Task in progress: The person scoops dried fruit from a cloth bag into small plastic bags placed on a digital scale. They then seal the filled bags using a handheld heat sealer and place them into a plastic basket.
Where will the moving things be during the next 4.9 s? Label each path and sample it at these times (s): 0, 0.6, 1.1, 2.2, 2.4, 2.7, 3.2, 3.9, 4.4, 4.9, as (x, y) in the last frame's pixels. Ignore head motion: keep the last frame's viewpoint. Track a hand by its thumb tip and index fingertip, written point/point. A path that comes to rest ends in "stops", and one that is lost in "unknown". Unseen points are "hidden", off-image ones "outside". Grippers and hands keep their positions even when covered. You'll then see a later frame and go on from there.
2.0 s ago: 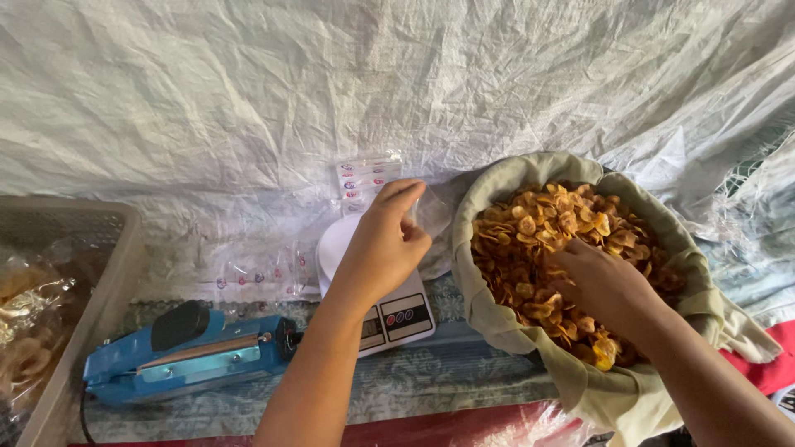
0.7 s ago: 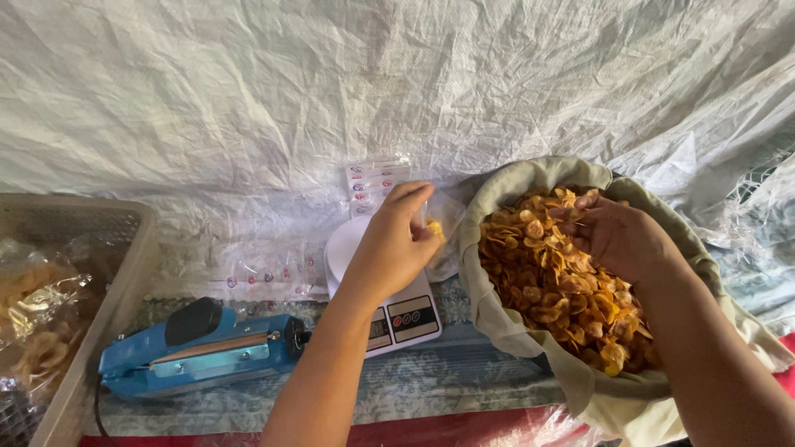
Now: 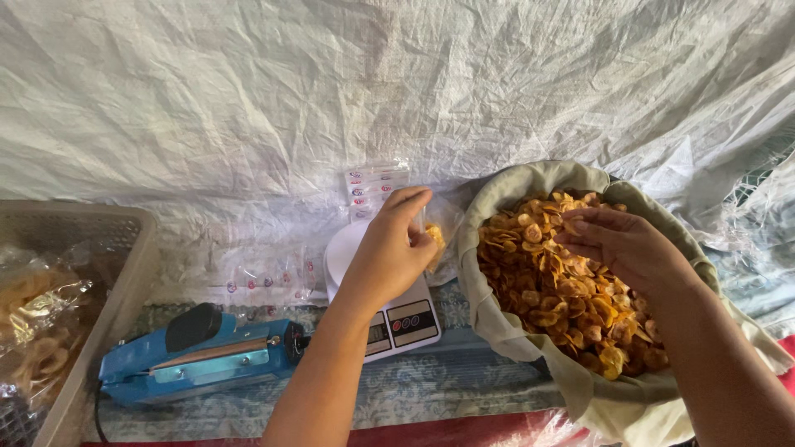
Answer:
small clear plastic bag of dried fruit chips: (436, 232) (433, 232) (430, 232) (443, 234) (451, 239) (458, 232) (463, 247) (450, 245) (448, 244) (462, 250)
left hand: (434, 240)/(430, 190) (435, 238)/(428, 192) (433, 235)/(426, 189) (443, 243)/(440, 198) (447, 249)/(448, 201) (447, 247)/(447, 204) (447, 228)/(450, 218) (436, 231)/(446, 207) (432, 226)/(442, 201) (451, 238)/(458, 209)
right hand: (586, 221)/(569, 217) (590, 220)/(575, 211) (602, 219)/(596, 212) (521, 227)/(518, 212) (461, 223)/(465, 197) (468, 207)/(466, 200) (475, 213)/(469, 207) (626, 248)/(632, 228) (607, 217)/(601, 212) (477, 212)/(470, 191)

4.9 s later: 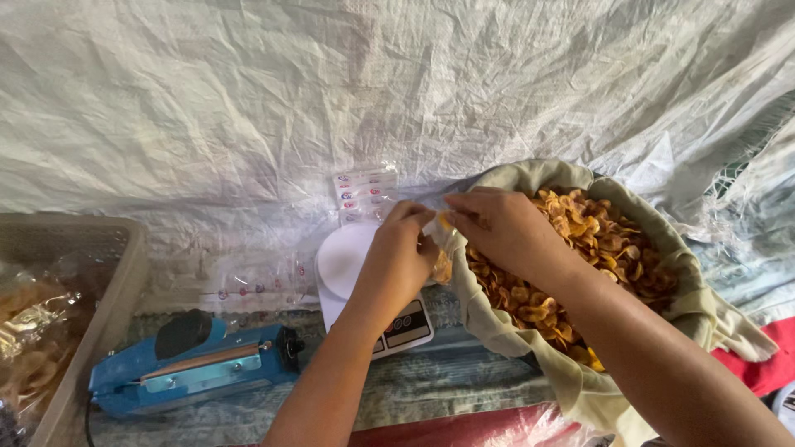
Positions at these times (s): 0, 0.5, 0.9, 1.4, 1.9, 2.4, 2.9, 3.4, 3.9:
small clear plastic bag of dried fruit chips: (441, 255) (430, 236) (425, 231) (424, 232) (422, 231) (430, 238) (428, 246) (427, 239) (428, 238)
left hand: (429, 243)/(436, 213) (417, 232)/(417, 201) (410, 227)/(408, 198) (405, 223)/(408, 197) (405, 222)/(408, 196) (412, 231)/(418, 203) stops
right hand: (454, 217)/(447, 196) (618, 261)/(636, 274) (554, 259)/(560, 235) (569, 246)/(571, 249) (582, 246)/(575, 236) (540, 256)/(530, 246) (461, 215)/(450, 201) (533, 307)/(562, 242) (538, 211)/(536, 206)

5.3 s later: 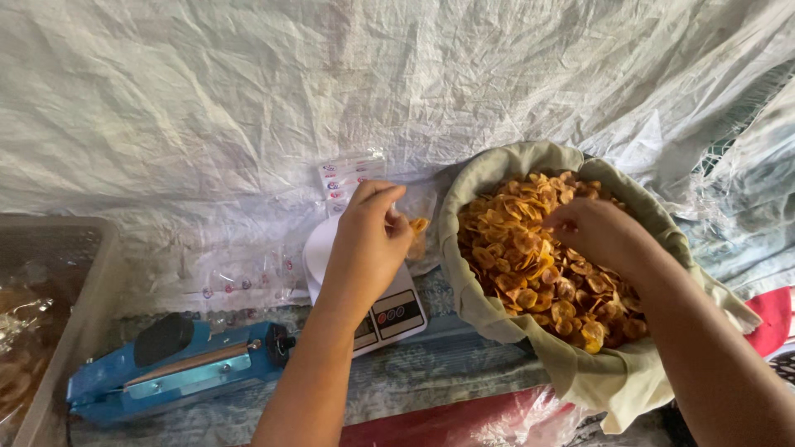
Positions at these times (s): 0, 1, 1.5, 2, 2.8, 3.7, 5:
small clear plastic bag of dried fruit chips: (417, 228) (420, 240) (403, 216) (411, 225) (410, 225) (412, 227) (413, 231)
left hand: (405, 219)/(404, 189) (407, 224)/(412, 192) (385, 217)/(387, 188) (393, 219)/(396, 190) stops
right hand: (547, 234)/(540, 223) (449, 236)/(430, 223) (567, 300)/(580, 243) (537, 250)/(539, 219) (538, 265)/(541, 256) (559, 207)/(552, 189) (453, 190)/(445, 181)

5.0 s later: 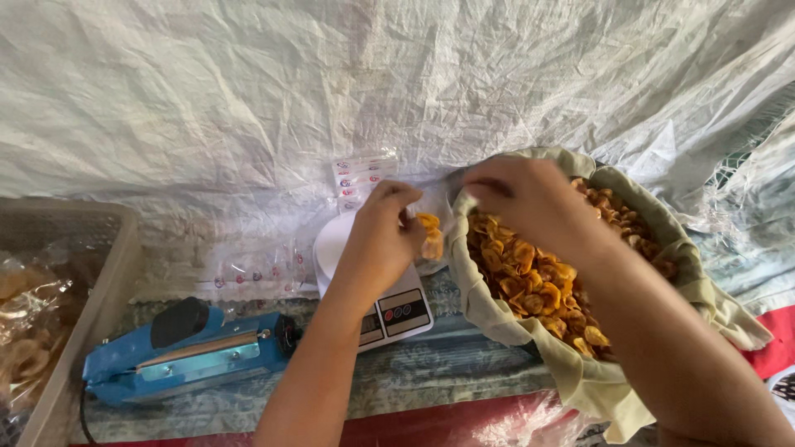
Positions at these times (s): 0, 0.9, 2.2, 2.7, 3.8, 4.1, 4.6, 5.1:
small clear plastic bag of dried fruit chips: (430, 232) (424, 221) (439, 238) (424, 228) (413, 230) (364, 218) (340, 248) (343, 251)
left hand: (414, 224)/(420, 195) (405, 216)/(411, 187) (428, 231)/(434, 200) (411, 224)/(415, 194) (374, 214)/(375, 200) (343, 202)/(334, 199) (340, 293)/(343, 261) (353, 305)/(366, 285)
right hand: (472, 194)/(464, 184) (608, 217)/(595, 208) (460, 226)/(443, 188) (564, 251)/(560, 235) (437, 222)/(435, 220) (413, 205)/(398, 202) (399, 257)/(371, 253) (443, 216)/(440, 211)

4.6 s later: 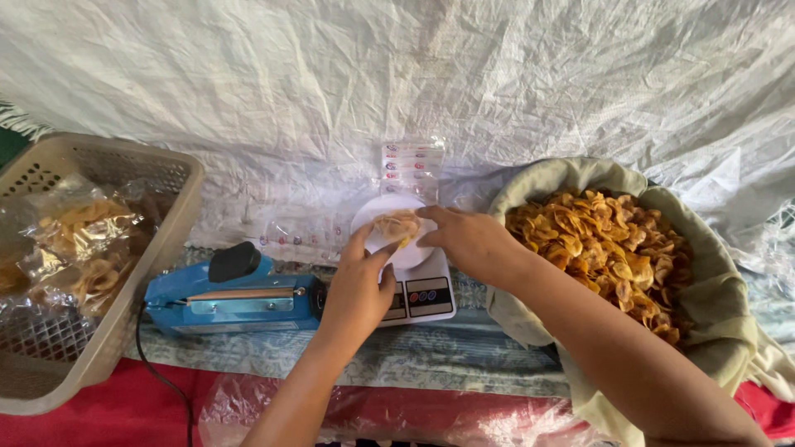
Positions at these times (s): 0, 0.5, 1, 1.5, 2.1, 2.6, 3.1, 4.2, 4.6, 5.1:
left hand: (389, 273)/(396, 242) (399, 286)/(414, 269) (396, 289)/(408, 269) (379, 285)/(386, 271) (391, 285)/(403, 271) (382, 290)/(392, 274) (387, 286)/(399, 268) (393, 260)/(403, 240) (386, 253)/(397, 238) (386, 254)/(395, 241)
right hand: (450, 247)/(423, 240) (502, 215)/(499, 209) (477, 257)/(465, 246) (413, 258)/(403, 244) (516, 248)/(511, 237) (420, 259)/(415, 246) (539, 226)/(543, 217) (574, 240)/(566, 235) (571, 247)/(575, 234) (536, 262)/(535, 255)

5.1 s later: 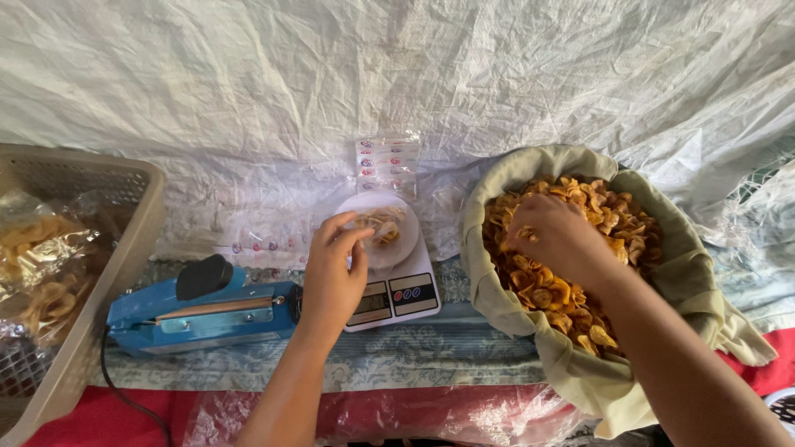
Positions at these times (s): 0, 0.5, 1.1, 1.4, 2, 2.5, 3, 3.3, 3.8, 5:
small clear plastic bag of dried fruit chips: (380, 228) (384, 227) (380, 228) (383, 226) (381, 233) (384, 232) (412, 247) (395, 227) (414, 182) (381, 156)
left hand: (361, 248)/(370, 234) (359, 248)/(366, 229) (356, 242)/(363, 228) (357, 244)/(363, 227) (356, 253)/(367, 234) (369, 277)/(392, 264) (368, 261)/(378, 234) (371, 250)/(363, 239) (384, 178)/(346, 116) (334, 127)/(360, 124)
right hand: (513, 245)/(511, 238) (500, 232)/(504, 233) (526, 223)/(516, 200) (509, 223)/(506, 218) (439, 254)/(440, 247) (438, 283)/(411, 257) (434, 242)/(449, 238) (429, 233)/(439, 231) (434, 165)/(433, 119) (430, 138)/(418, 140)

